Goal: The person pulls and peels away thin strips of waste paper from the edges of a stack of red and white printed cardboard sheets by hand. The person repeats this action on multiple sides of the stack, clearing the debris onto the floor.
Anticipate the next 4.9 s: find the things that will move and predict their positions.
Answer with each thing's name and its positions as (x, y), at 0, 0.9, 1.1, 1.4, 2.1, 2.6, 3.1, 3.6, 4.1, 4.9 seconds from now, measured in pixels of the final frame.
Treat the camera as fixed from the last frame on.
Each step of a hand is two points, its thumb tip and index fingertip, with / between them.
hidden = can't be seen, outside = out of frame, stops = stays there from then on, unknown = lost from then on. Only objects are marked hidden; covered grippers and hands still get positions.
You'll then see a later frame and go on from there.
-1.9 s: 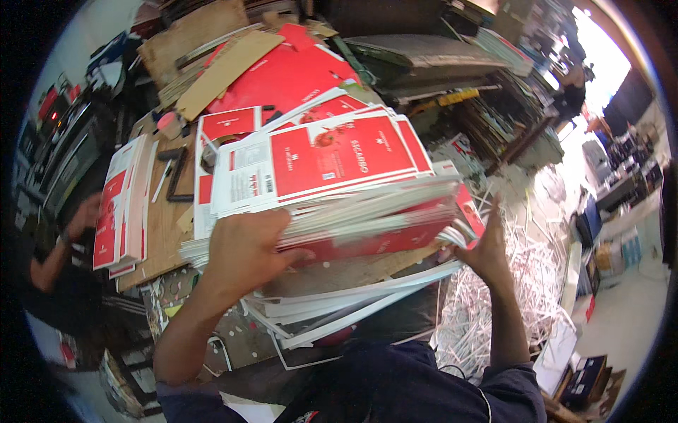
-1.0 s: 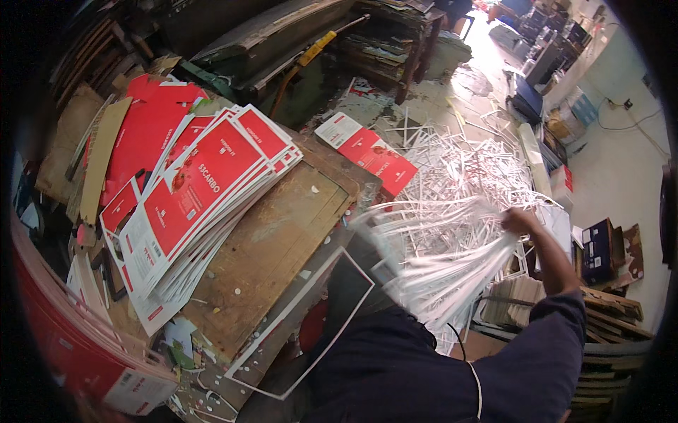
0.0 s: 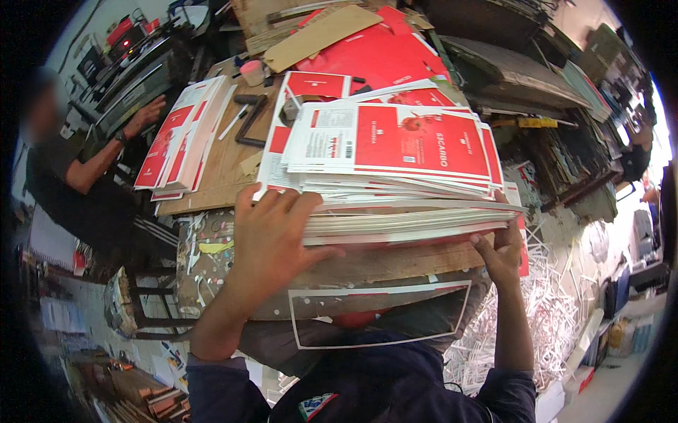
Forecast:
stack of red and white printed sheets: (387, 227) (362, 227) (347, 222) (346, 216) (342, 210) (341, 214) (354, 219) (365, 223) (355, 208) (380, 211)
bundle of white waste paper strips: hidden hidden hidden hidden hidden hidden (315, 229) (336, 238) (370, 327) (472, 356)
left hand: (332, 259)/(312, 205) (309, 242)/(273, 201) (310, 235)/(270, 200) (315, 227)/(272, 192) (316, 226)/(273, 195) (320, 228)/(279, 197) (319, 224)/(278, 201) (292, 229)/(283, 217) (295, 364)/(289, 333) (339, 226)/(326, 186)
right hand: (468, 241)/(501, 194) (439, 228)/(458, 165) (376, 219)/(363, 187) (372, 214)/(364, 184) (347, 209)/(345, 193) (335, 216)/(342, 213) (338, 209)/(315, 157) (348, 225)/(356, 189) (344, 214)/(352, 181) (500, 249)/(525, 174)

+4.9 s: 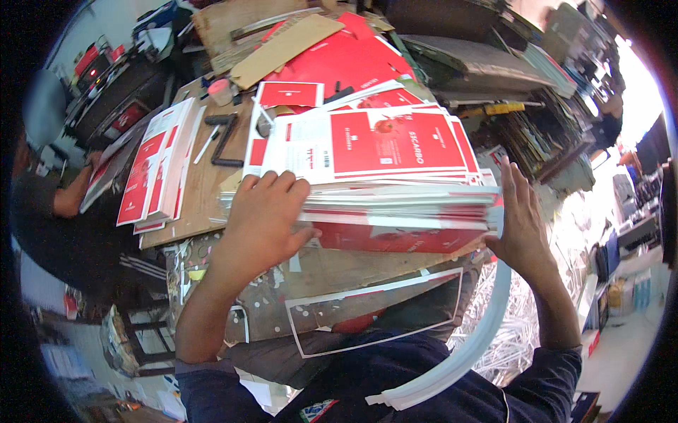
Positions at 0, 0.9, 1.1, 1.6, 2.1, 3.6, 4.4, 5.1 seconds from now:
stack of red and white printed sheets: (366, 215) (146, 177) (154, 204) (418, 179) (386, 225) (356, 228) (359, 230) (366, 241)
bundle of white waste paper strips: (477, 338) (499, 355) (508, 383) hidden hidden hidden hidden hidden
single white paper strip: hidden (364, 261) (367, 286) (395, 295) stops
left hand: (328, 235)/(309, 198) (159, 184)/(144, 156) (205, 189)/(178, 158) (376, 239)/(339, 171) (378, 261)/(362, 210) (352, 257)/(327, 213) (352, 268)/(349, 231) (377, 267)/(366, 232)
right hand: (485, 234)/(500, 160) (519, 334)/(521, 326) (553, 350)/(562, 342) (538, 258)/(558, 238) (455, 231)/(480, 180) (382, 223)/(388, 208) (358, 187)/(383, 216) (357, 187)/(400, 220)

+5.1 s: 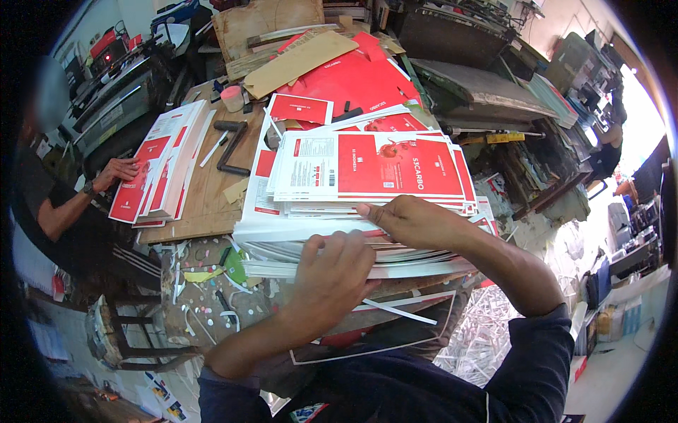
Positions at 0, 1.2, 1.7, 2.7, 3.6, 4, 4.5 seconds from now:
stack of red and white printed sheets: (366, 259) (371, 273) (361, 286) (104, 197) (372, 248) (369, 255) (378, 256)
bundle of white waste paper strips: (339, 225) (293, 198) (372, 225) (426, 324) hidden hidden hidden
left hand: (373, 285)/(365, 251) (373, 292)/(372, 286) (359, 313)/(360, 295) (76, 227)/(85, 209) (371, 274)/(361, 226) (279, 278)/(237, 225) (303, 277)/(269, 246)
right hand: (361, 208)/(399, 241) (286, 197)/(322, 192) (434, 248)/(442, 229) (484, 326)/(489, 315) (456, 254)/(476, 203) (472, 258)/(483, 224) (463, 257)/(477, 230)

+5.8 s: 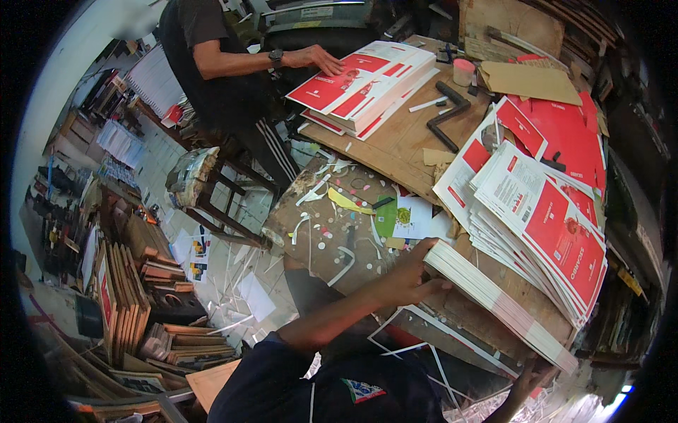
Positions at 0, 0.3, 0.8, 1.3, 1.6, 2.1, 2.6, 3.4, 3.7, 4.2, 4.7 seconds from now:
stack of red and white printed sheets: (500, 307) (487, 283) (484, 275) (337, 233) (333, 227) (320, 233) (340, 222) stops
thin rectangular white paper frame: (440, 351) (440, 351) (440, 351) (440, 351) (440, 351) (462, 356) (445, 358) hidden hidden hidden hidden
single white paper strip: (429, 349) (429, 349) (429, 349) (429, 349) (429, 349) (394, 351) (398, 345) hidden hidden hidden hidden
left hand: (448, 287)/(447, 241) (423, 264)/(409, 222) (410, 268)/(400, 226) (271, 207)/(279, 193) (278, 201)/(284, 195) (273, 199)/(270, 177) (325, 179)/(313, 153) (448, 329)/(451, 321) (430, 383)/(440, 379) (438, 353)/(440, 348) (428, 346)/(430, 340)
right hand: (536, 353)/(559, 345) (531, 341)/(554, 334) (518, 320)/(538, 311) (394, 270)/(401, 265) (374, 289)/(397, 261) (426, 343)/(431, 327) (442, 354)/(456, 341) outside (520, 378)/(527, 373) (427, 345)/(435, 335) (405, 322)/(409, 312)

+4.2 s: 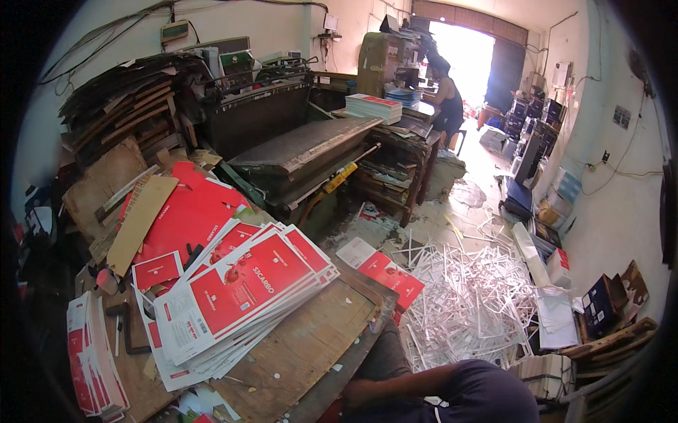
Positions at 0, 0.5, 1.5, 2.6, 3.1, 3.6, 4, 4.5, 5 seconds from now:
right hand: (342, 404)/(335, 395) outside/(305, 418) (313, 417)/(308, 411) (323, 418)/(318, 413) (324, 414)/(320, 409) (322, 411)/(318, 406) (318, 410)/(314, 404) (319, 418)/(310, 412) (481, 422)/outside

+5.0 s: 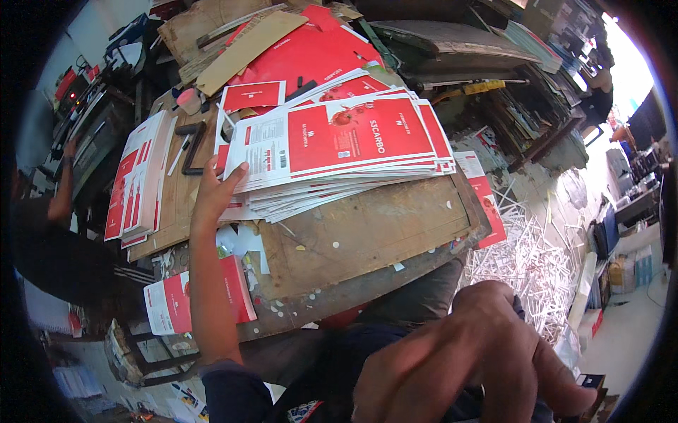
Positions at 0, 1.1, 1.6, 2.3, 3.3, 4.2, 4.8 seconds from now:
stack of red printed sheets with white borders: (328, 137) (328, 137) (328, 137) (328, 136) (343, 216) (324, 213) (336, 215)
left hand: (246, 166)/(220, 156) (248, 168)/(245, 164) (244, 167)/(243, 161) (241, 151)/(242, 150) (248, 237)/(241, 216) (238, 270)/(217, 254) (258, 260)/(225, 223)

